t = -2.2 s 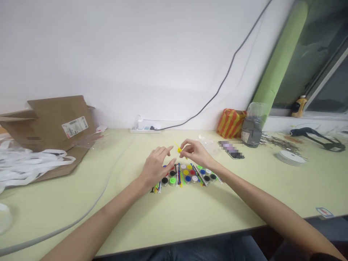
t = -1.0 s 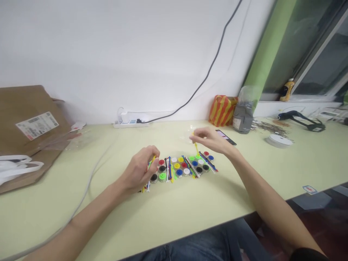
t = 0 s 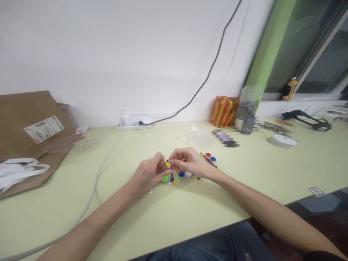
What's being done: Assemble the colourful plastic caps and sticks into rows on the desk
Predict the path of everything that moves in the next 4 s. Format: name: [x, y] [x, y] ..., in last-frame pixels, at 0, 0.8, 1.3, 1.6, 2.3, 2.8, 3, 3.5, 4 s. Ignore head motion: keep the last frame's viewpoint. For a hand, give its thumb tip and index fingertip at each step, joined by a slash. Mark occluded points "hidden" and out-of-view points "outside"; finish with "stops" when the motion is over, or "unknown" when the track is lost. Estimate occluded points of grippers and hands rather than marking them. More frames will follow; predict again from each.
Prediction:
yellow plastic cap: [167, 165] [167, 163] [221, 153] [222, 161] [219, 165] stops
left hand: [173, 170]/[159, 169] [171, 168]/[160, 173] [164, 164]/[161, 171] [164, 164]/[160, 170] [161, 162]/[158, 169] [138, 154]/[139, 159] [133, 156]/[131, 158] [134, 159]/[132, 159] [136, 162]/[134, 159]
right hand: [169, 164]/[169, 166] [168, 168]/[170, 167] [223, 155]/[226, 154] [226, 164]/[226, 162] [212, 146]/[216, 149] [207, 133]/[208, 139] stops

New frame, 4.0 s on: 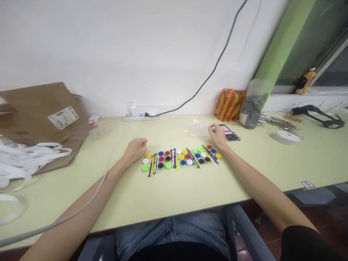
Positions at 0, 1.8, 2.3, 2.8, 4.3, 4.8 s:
left hand: [142, 150]/[141, 147] [143, 150]/[142, 148] [143, 151]/[143, 148] [143, 151]/[143, 148] [145, 151]/[148, 150] [146, 150]/[149, 150]
right hand: [209, 128]/[209, 131] outside unknown

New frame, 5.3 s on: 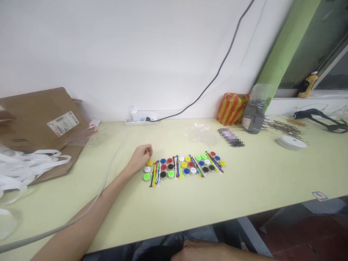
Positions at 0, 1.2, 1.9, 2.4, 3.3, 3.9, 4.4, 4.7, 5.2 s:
yellow plastic cap: [150, 163] [150, 163] [149, 159] [150, 153] [148, 153] [148, 153] [147, 145] [161, 148] [164, 149]
yellow plastic stick: [154, 175] [154, 175] [154, 175] [154, 175] [154, 175] [155, 184] [157, 174] [172, 145] [167, 152]
left hand: [147, 156]/[151, 156] [152, 164]/[151, 162] [149, 161]/[149, 160] [150, 157]/[153, 152] [151, 157]/[153, 156] [151, 156]/[153, 156] [151, 147]/[151, 145] [166, 152]/[163, 145] [167, 154]/[166, 148]
right hand: outside outside [158, 167]/[152, 168] [155, 170]/[151, 173] [154, 176]/[152, 179] [153, 179]/[155, 179] [155, 163]/[152, 169] [171, 141]/[174, 142] [165, 149]/[167, 150]

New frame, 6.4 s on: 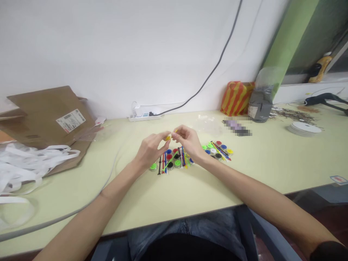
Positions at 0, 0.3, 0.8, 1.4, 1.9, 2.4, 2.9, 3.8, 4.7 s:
yellow plastic cap: [169, 138] [182, 130] [183, 138] stops
yellow plastic stick: [170, 137] [185, 129] [184, 138] [183, 140] [183, 140] [183, 140] [183, 140] [183, 140] hidden
white plastic cap: [153, 160] [153, 160] [153, 160] [153, 160] [153, 160] [154, 159] [153, 157] hidden [164, 141]
white plastic stick: [166, 164] [166, 164] [166, 164] [166, 164] [166, 164] [166, 164] [166, 164] [161, 166] [163, 135]
left hand: [169, 141]/[171, 135] [163, 139]/[165, 141] [158, 149]/[146, 153] [159, 160]/[149, 158] [160, 159]/[148, 158] [158, 156]/[147, 158] [159, 155]/[147, 158] [155, 145]/[149, 148] [167, 136]/[168, 139]
right hand: [172, 132]/[175, 134] [186, 126]/[189, 125] [183, 133]/[183, 131] [168, 160]/[167, 163] [169, 161]/[166, 164] [163, 161]/[159, 165] [165, 163]/[166, 166] [164, 159]/[164, 163] [168, 136]/[168, 137]

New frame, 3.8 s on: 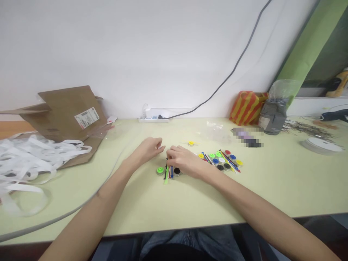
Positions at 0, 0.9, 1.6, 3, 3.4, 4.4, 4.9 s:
white plastic cap: hidden [176, 145] [176, 144] [177, 142] [185, 138] [193, 146] [193, 146]
white plastic stick: [170, 170] [177, 140] [178, 139] [178, 142] [186, 138] [193, 146] [193, 146]
green plastic cap: [160, 170] [160, 170] [160, 170] [160, 170] [160, 170] [158, 163] [166, 156]
left hand: [164, 148]/[157, 150] [178, 141]/[178, 144] [176, 139]/[177, 146] [179, 141]/[175, 144] [173, 143]/[175, 136] [164, 163]/[158, 164] [162, 155]/[159, 158]
right hand: [171, 163]/[172, 168] [178, 140]/[178, 142] [178, 143]/[176, 142] [179, 144]/[175, 144] [189, 140]/[188, 141] [168, 167]/[165, 170] [167, 168]/[167, 172]

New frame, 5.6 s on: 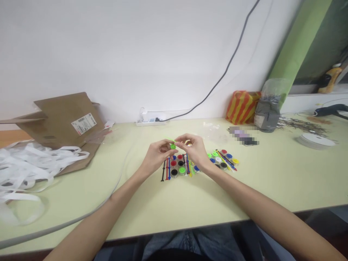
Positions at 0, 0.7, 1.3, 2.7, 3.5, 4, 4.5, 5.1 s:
green plastic cap: [173, 146] [172, 145] [171, 147] [176, 143] [184, 147] hidden hidden hidden
green plastic stick: [172, 142] [169, 144] [166, 145] [179, 141] [185, 145] hidden hidden hidden
blue plastic cap: [174, 157] [174, 157] [174, 157] [174, 157] [174, 157] [174, 159] [174, 157] [174, 144]
left hand: [179, 150]/[177, 147] [177, 149]/[177, 146] [178, 152]/[178, 147] [172, 142]/[171, 137] [167, 146]/[171, 143] [165, 152]/[166, 156] [164, 148]/[172, 146] [175, 151]/[180, 145]
right hand: [176, 142]/[175, 143] [178, 143]/[174, 145] [177, 146]/[172, 149] [179, 140]/[178, 142] [188, 146]/[187, 148] [173, 158]/[173, 159] [173, 155]/[173, 157] [174, 145]/[173, 146]

